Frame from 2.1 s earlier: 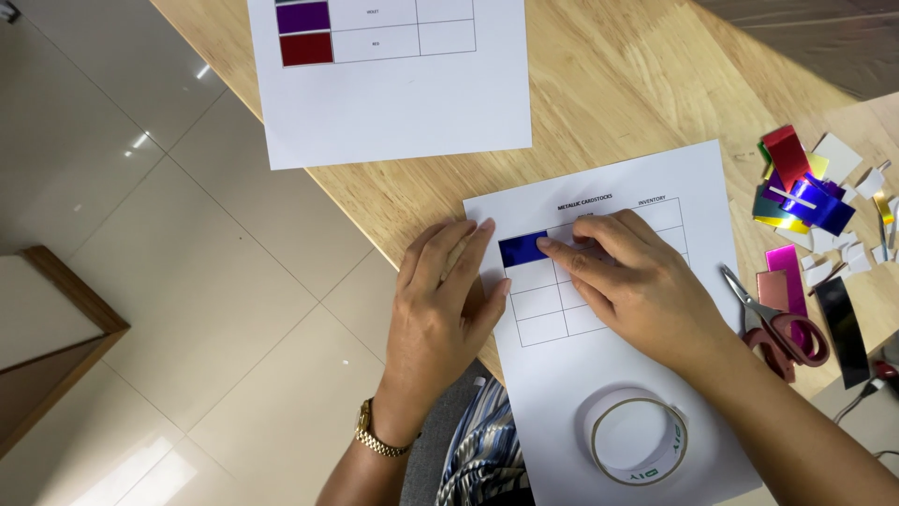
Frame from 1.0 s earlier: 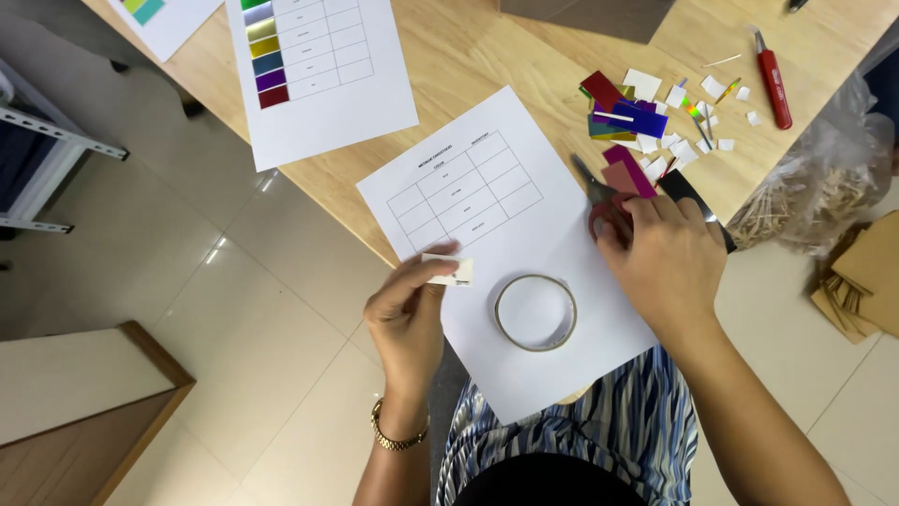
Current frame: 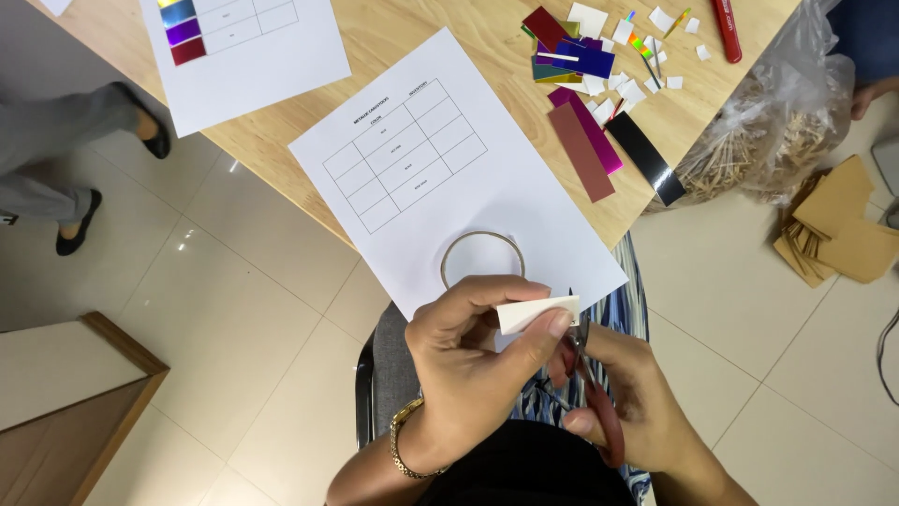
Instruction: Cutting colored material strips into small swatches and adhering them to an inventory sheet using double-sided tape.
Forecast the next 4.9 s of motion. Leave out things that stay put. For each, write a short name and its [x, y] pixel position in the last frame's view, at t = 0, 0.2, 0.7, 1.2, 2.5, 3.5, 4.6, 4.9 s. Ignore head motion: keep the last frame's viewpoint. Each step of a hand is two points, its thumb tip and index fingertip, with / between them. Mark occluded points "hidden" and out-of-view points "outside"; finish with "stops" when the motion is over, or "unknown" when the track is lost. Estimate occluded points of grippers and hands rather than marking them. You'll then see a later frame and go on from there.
blue metallic swatch with white back: [538, 312] [540, 313] [531, 310] [533, 307] [534, 258] hidden hidden hidden
red-handled scissors: [586, 368] [583, 372] [581, 369] [579, 366] [591, 339] [671, 347] [673, 334] [699, 340]
left hand: [566, 313]/[547, 303] [564, 310]/[545, 299] [558, 309]/[535, 296] [558, 305]/[538, 293] [549, 268]/[519, 232] [679, 137]/[628, 137] [543, 248]/[586, 259] [553, 229]/[588, 242]
right hand: [577, 421]/[559, 384] [573, 421]/[557, 392] [557, 410]/[559, 392] [557, 405]/[567, 392] [555, 348]/[585, 363] [675, 371]/[631, 389] [645, 343]/[635, 378] [670, 342]/[658, 376]

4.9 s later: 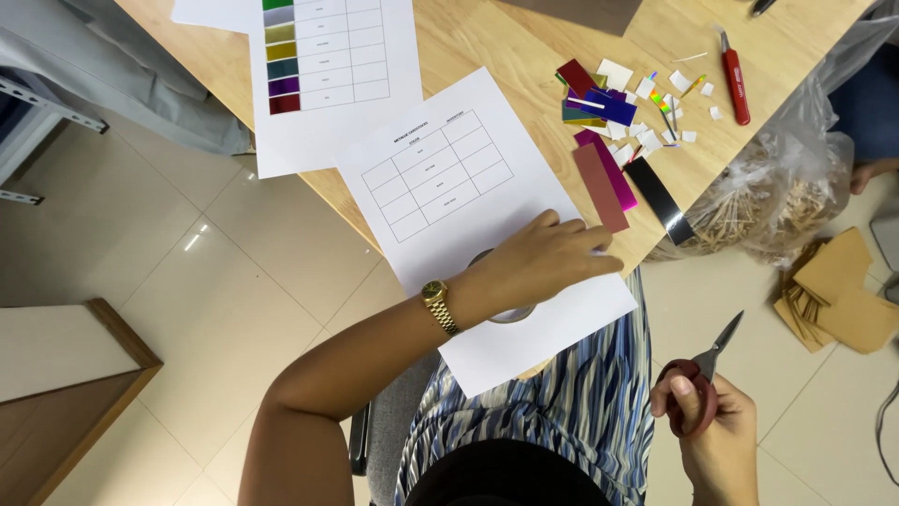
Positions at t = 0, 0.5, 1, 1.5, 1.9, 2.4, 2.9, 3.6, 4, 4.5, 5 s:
red-handled scissors: [700, 372] [705, 356] [683, 350] [650, 353] [616, 335] [636, 411] [636, 406] [628, 405] [610, 367] [519, 309] [534, 301]
roll of double-sided tape: [504, 291] [504, 291] [504, 291] [502, 291] [502, 306] [529, 366] [528, 369] [541, 387] [518, 352] [428, 256] [435, 252]
small white piece of double-sided tape: hidden hidden hidden hidden hidden hidden hidden [575, 359] [538, 304] [448, 202] [566, 296]
left hand: [569, 255]/[600, 271] [618, 373]/[645, 310] [562, 363]/[568, 240] [539, 344]/[506, 240] [528, 346]/[530, 273] [535, 412]/[557, 332] [538, 422]/[555, 332] [557, 429]/[586, 357] [538, 398]/[544, 303] [484, 271]/[451, 205] [556, 350]/[565, 300]
right hand: [673, 372]/[658, 404] [683, 360]/[658, 380] [658, 354]/[643, 376] [621, 362]/[624, 366] [597, 350]/[597, 356] [618, 437]/[627, 416] [623, 438]/[664, 425] [615, 437]/[665, 427] [602, 403]/[627, 376] [526, 324]/[544, 313] [570, 299]/[576, 299]

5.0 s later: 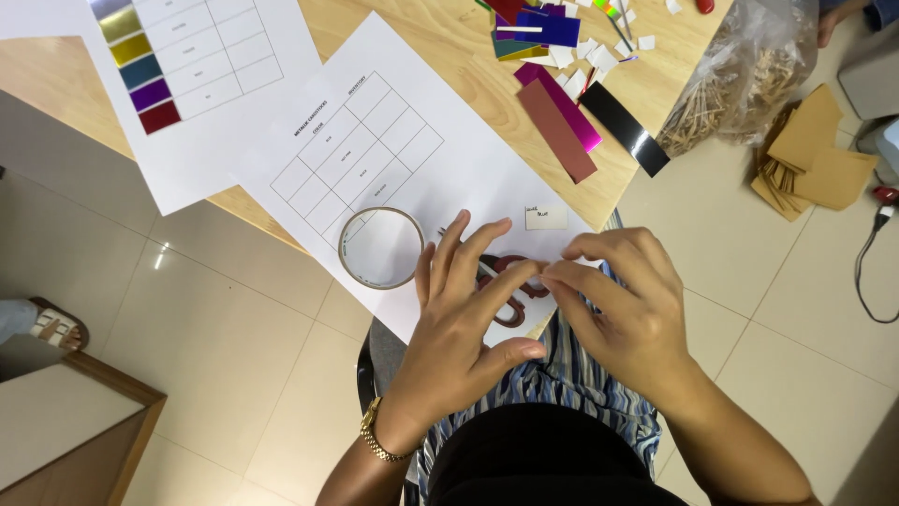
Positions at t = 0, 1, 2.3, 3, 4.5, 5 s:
blue metallic swatch with white back: [545, 218] [554, 208] [547, 221] [549, 217] [635, 300] [654, 297]
small white piece of double-sided tape: [542, 271] [573, 228] [553, 225] hidden hidden hidden
left hand: [543, 349]/[542, 273] [557, 284]/[539, 226] [558, 293]/[541, 237] [566, 291]/[539, 235] [591, 316]/[598, 315] [617, 319]/[616, 321]
right hand: [548, 271]/[554, 271] [579, 228]/[585, 226] [555, 219]/[564, 221] [564, 204]/[575, 204] [640, 308]/[646, 298] [633, 310]/[652, 294]

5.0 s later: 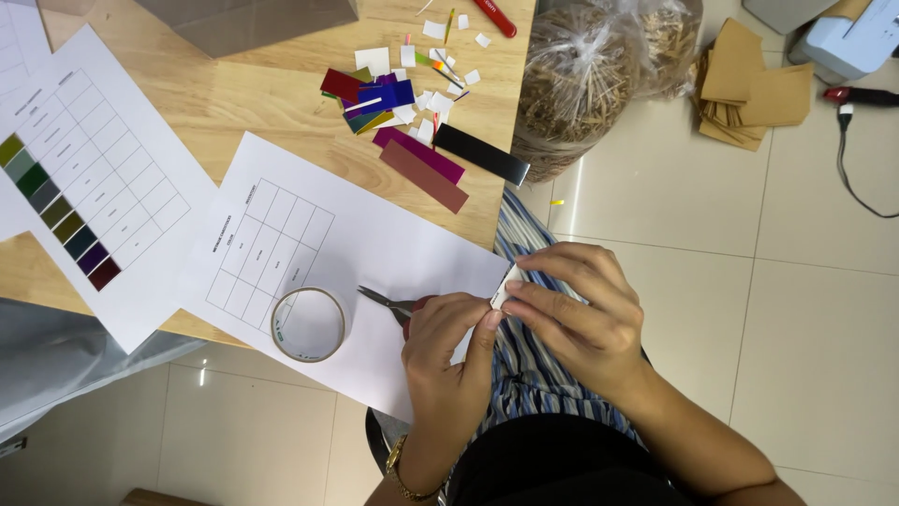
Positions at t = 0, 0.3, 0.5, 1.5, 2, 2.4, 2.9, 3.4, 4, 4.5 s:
blue metallic swatch with white back: [506, 287] [500, 283] [501, 287] [518, 256] [524, 250] [498, 254] [463, 260] [456, 262] [437, 272] [319, 291]
left hand: [494, 313]/[500, 315] [496, 310]/[497, 312] [498, 311]/[501, 315] [518, 283]/[518, 289] [520, 278]/[519, 285] [498, 276]/[497, 290] [454, 283]/[466, 281] [452, 286]/[463, 289] [435, 291]/[442, 296] [306, 316]/[332, 320]
right hand: [503, 302]/[510, 283] [502, 296]/[502, 284] [509, 290]/[505, 284] [532, 256]/[521, 261] [534, 246]/[537, 246] [514, 260]/[512, 262] [475, 273]/[474, 266] [468, 266]/[462, 268] [451, 267]/[459, 273] [455, 85]/[416, 87]

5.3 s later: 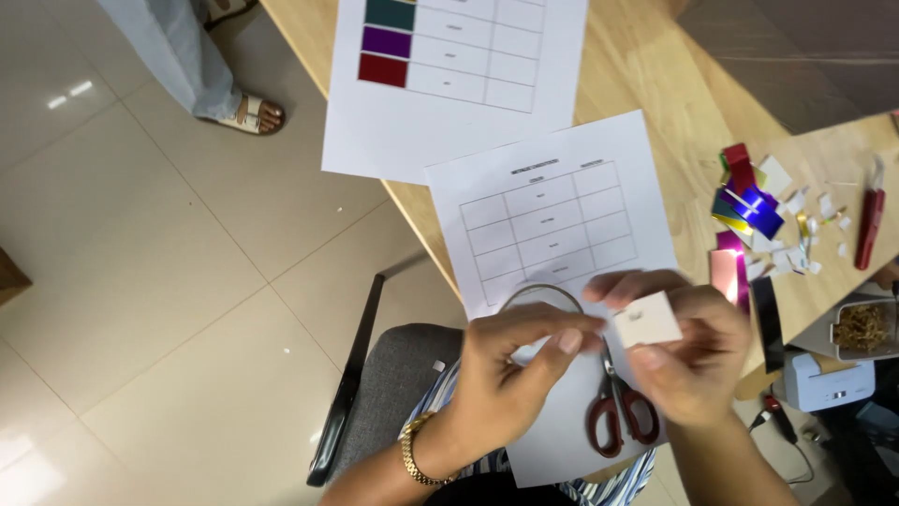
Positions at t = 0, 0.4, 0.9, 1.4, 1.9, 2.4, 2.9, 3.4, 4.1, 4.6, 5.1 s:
blue metallic swatch with white back: [646, 320] [480, 204] [480, 203] [478, 201] [477, 204] [472, 205] [481, 197] stops
rose gold cardstock strip: [723, 275] [723, 275] [723, 275] [723, 275] [723, 275] [723, 275] [709, 272] [696, 268] [722, 394] outside [692, 489]
left hand: [579, 331]/[601, 333] [443, 233]/[441, 212] [446, 231]/[448, 212] [449, 235]/[458, 207] [445, 236]/[455, 205] [451, 235]/[462, 208] [455, 243]/[482, 211] [441, 337]/[447, 293] [601, 379]/[619, 367] outside/[727, 426] outside/[704, 488]
right hand: [641, 351]/[655, 321] [486, 207]/[479, 201] [482, 203]/[476, 200] [483, 204]/[474, 197] [499, 210]/[490, 188] [481, 225]/[483, 198] [690, 242]/[685, 229] [701, 298]/[721, 294] [742, 407]/[756, 418] outside outside/[712, 501]

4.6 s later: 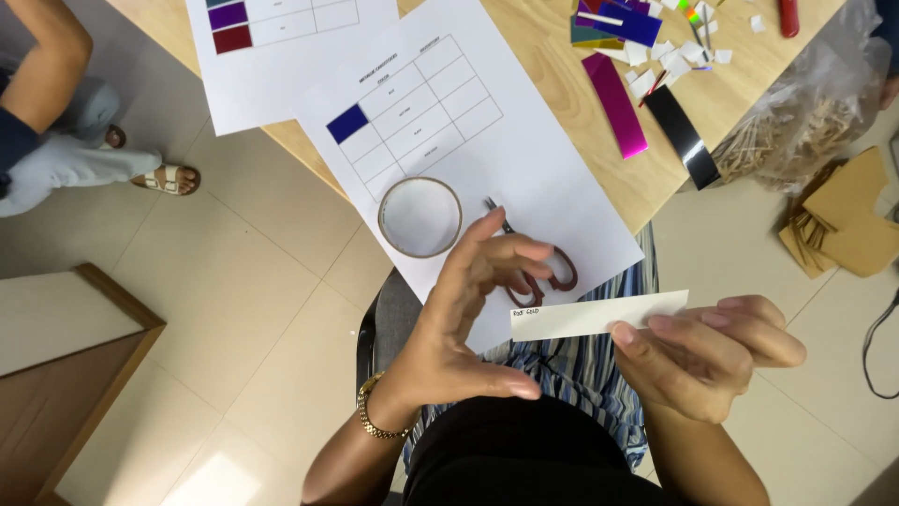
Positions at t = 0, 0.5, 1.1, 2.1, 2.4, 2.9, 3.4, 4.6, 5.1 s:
red-handled scissors: [527, 263] [527, 263] [527, 263] [527, 263] [527, 263] [518, 237] [708, 302] [626, 413] [629, 412]
rose gold cardstock strip: [598, 315] [558, 306] [492, 258] [623, 157] stops
hot pink metallic cardstock strip: [614, 105] [614, 105] [606, 116] [662, 264] [564, 274] [530, 295] [495, 308] [577, 378] [571, 384]
left hand: [535, 396]/[497, 216] [546, 336]/[537, 292] [485, 273]/[471, 252] [656, 275]/[666, 236] [560, 269]/[569, 233] [517, 288]/[534, 266] [490, 309]/[504, 271] [577, 389]/[594, 347] [572, 392]/[587, 349]
right hand: [634, 324]/[623, 334] [566, 333]/[588, 315] [612, 131]/[617, 109] [689, 286]/[673, 280] [583, 272]/[585, 260] [553, 276]/[561, 263] [701, 327]/[680, 314] [625, 483]/[666, 426] [623, 469]/[666, 442]

